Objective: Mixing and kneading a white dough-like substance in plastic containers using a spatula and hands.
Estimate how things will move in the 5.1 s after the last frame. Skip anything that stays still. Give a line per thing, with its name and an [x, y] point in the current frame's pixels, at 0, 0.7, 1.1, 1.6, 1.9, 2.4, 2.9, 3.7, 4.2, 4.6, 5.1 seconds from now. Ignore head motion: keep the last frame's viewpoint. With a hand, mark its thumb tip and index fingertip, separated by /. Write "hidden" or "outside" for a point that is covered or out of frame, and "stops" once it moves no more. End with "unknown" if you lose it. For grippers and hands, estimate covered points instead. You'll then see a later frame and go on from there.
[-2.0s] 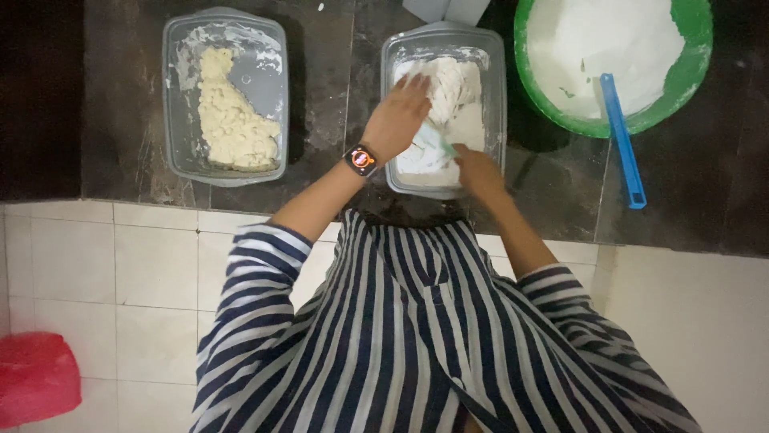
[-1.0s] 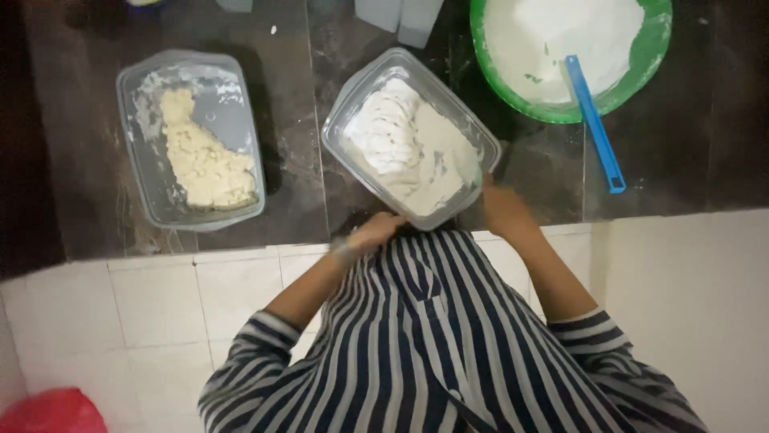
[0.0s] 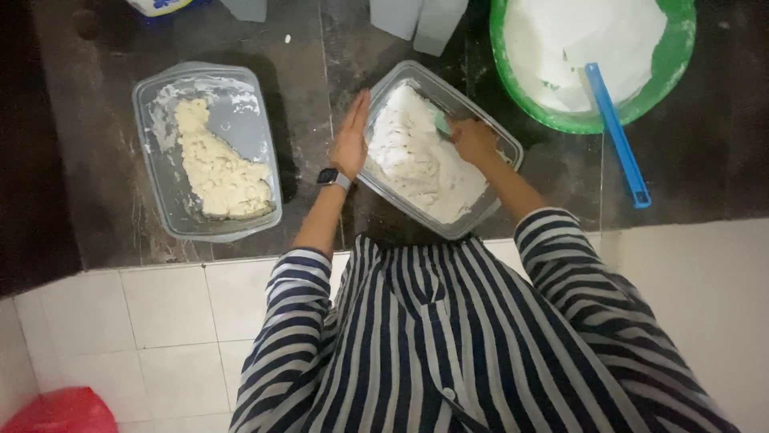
gray plastic container of white dough: [435, 149] [436, 147] [434, 148] [435, 149] [437, 153] [433, 149] [431, 152] [433, 150] [422, 140] stops
mint green spatula: [463, 133] [460, 168] [447, 161] [468, 174] [485, 154] [453, 94] [428, 101] [455, 168] [470, 110] [483, 112] [521, 116]
left hand: [361, 133]/[368, 93] [352, 140]/[366, 90] [354, 134]/[365, 93] [352, 138]/[362, 98] [361, 147]/[364, 106] [359, 148]/[361, 105] [354, 149]/[360, 103] [352, 150]/[357, 104] [353, 161]/[334, 150] [349, 141]/[333, 126] [348, 143]/[332, 127]
right hand: [450, 135]/[452, 144] [474, 178]/[440, 160] [455, 178]/[426, 156] [478, 190]/[447, 165] [484, 153]/[485, 157] [446, 96]/[452, 109] [429, 107]/[411, 118] [462, 177]/[431, 162] [478, 111]/[455, 89] [494, 127]/[492, 135] [514, 123]/[516, 134]

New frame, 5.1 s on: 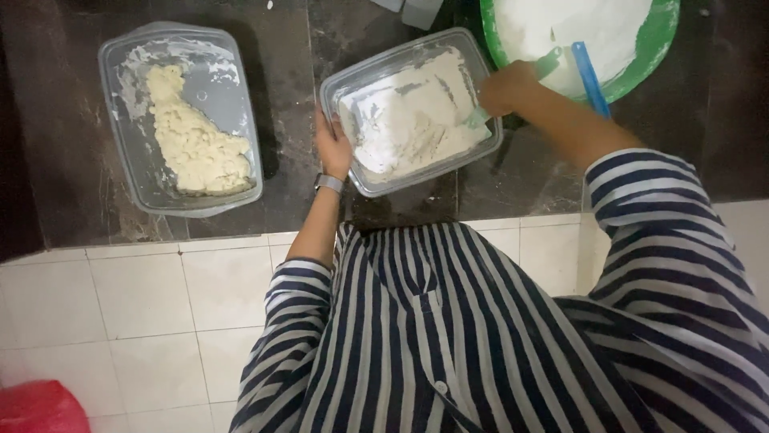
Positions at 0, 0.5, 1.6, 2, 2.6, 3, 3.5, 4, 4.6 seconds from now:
mint green spatula: [511, 90] [503, 120] [463, 135] [491, 126] [478, 146] [444, 132] [469, 134] [452, 145] [436, 145]
left hand: [334, 116]/[317, 99] [333, 118]/[318, 101] [337, 114]/[324, 97] [336, 112]/[324, 95] [339, 119]/[325, 102] [339, 124]/[322, 108] [338, 129]/[321, 115] [341, 129]/[323, 115] [341, 143]/[318, 131]
right hand: [503, 98]/[505, 109] [482, 122]/[481, 130] [456, 135]/[459, 128] [496, 137]/[486, 124] [473, 154]/[461, 120] [441, 142]/[435, 115] [471, 144]/[462, 112] [448, 150]/[442, 123] [421, 137]/[439, 147]

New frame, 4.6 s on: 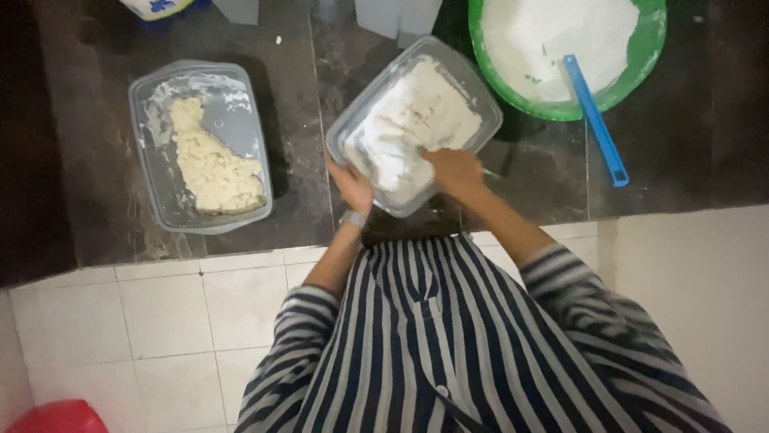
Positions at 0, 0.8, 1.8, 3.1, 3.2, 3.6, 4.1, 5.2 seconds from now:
gray plastic container of white dough: [415, 126] [414, 147] [396, 142] [399, 142] [399, 142] [400, 141] [399, 144] [399, 147]
mint green spatula: [439, 160] hidden [434, 106] [434, 106] [434, 106] [434, 106] [434, 106] [441, 109]
translucent plastic water bottle: [419, 19] outside [474, 41] [474, 194] [473, 194] [474, 192] [529, 79] [446, 17]
left hand: [347, 161]/[325, 150] [347, 181]/[346, 169] [355, 175]/[342, 144] [360, 187]/[348, 149] [363, 188]/[347, 149] [363, 188]/[348, 151] [351, 189]/[348, 150] [348, 157]/[334, 135]
right hand: [420, 152]/[440, 161] [397, 7]/outside [462, 58]/[519, 0] [445, 187]/[473, 151] [444, 186]/[472, 150] [447, 191]/[479, 151] [517, 91]/[604, 68] [422, 126]/[429, 86]

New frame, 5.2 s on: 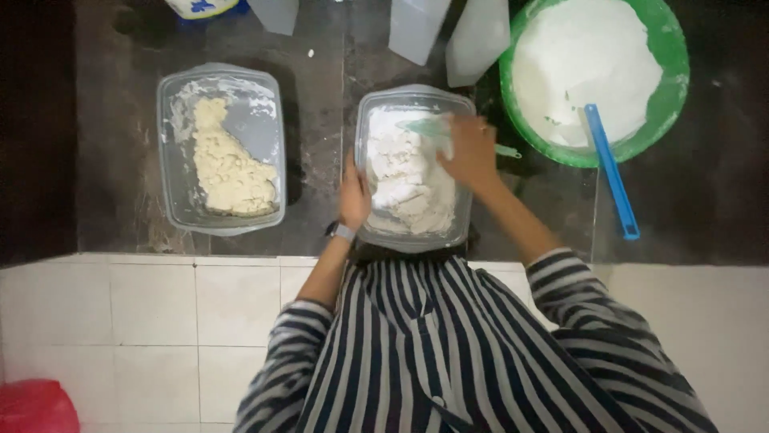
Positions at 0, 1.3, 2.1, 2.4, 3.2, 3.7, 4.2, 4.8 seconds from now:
mint green spatula: [459, 137] [463, 207] [439, 195] [430, 174] [459, 214] [438, 163] [430, 172] [459, 187]
right hand: [438, 151]/[450, 114] [456, 206]/[456, 191] [431, 170]/[427, 177] [424, 170]/[421, 152] [455, 206]/[460, 193] [432, 162]/[436, 151] [429, 180]/[407, 162] [456, 195]/[454, 192]

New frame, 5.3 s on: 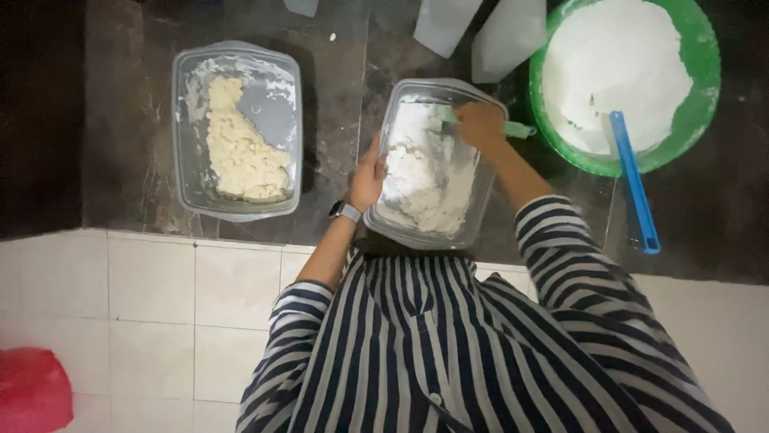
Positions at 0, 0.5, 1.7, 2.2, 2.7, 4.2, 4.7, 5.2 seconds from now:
gray plastic container of white dough: [434, 164] [431, 163] [423, 169] [421, 179] [423, 183] [414, 183] [425, 179] [422, 179]
mint green spatula: [478, 123] [460, 158] [481, 149] [455, 151] [492, 203] [422, 147] [498, 214] [478, 180]
left hand: [381, 160]/[379, 137] [378, 146]/[380, 124] [394, 129]/[400, 110] [402, 132]/[416, 116] [401, 132]/[424, 116] [356, 151]/[351, 141] [388, 120]/[389, 107] [368, 171]/[342, 164]
right hand: [464, 120]/[467, 133] [458, 169]/[434, 156] [464, 146]/[463, 149] [453, 158]/[426, 152] [491, 214]/[458, 199] [417, 157]/[402, 157] [487, 233]/[465, 205] [470, 182]/[470, 186]

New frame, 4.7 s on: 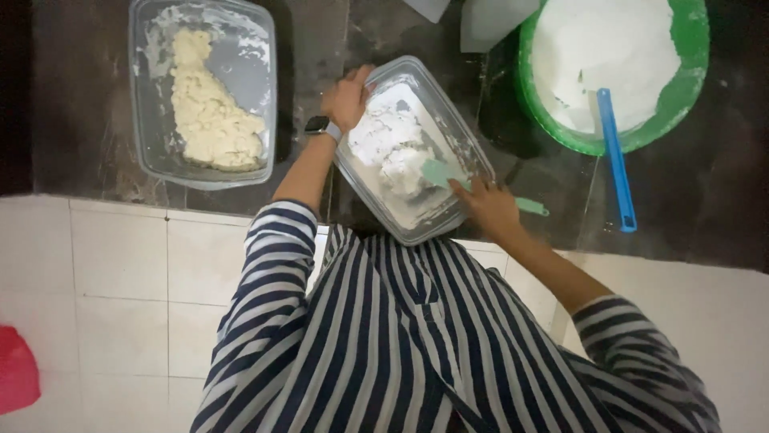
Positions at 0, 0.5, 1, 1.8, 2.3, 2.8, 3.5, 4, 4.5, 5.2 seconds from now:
gray plastic container of white dough: [411, 150] [408, 151] [410, 144] [398, 142] [394, 146] [398, 150] [400, 157] [394, 162] [404, 165] [398, 147]
mint green spatula: [484, 189] [465, 154] [474, 106] [432, 70] [410, 106] [464, 174] [439, 75] [409, 106] [445, 147] [428, 135]
left hand: [373, 84]/[374, 71] [351, 141]/[324, 132] [351, 138]/[334, 129] [341, 119]/[327, 108] [328, 107]/[330, 104] [332, 102]/[333, 96] [360, 96]/[362, 87] [382, 85]/[385, 75] [321, 134]/[310, 123] [330, 168]/[313, 158]
right hand: [472, 208]/[451, 179] [457, 156]/[456, 160] [452, 104]/[455, 117] [422, 82]/[400, 69] [409, 119]/[386, 121] [458, 188]/[431, 174] [415, 93]/[410, 80] [397, 110]/[398, 123] [433, 156]/[419, 157] [420, 140]/[412, 133]

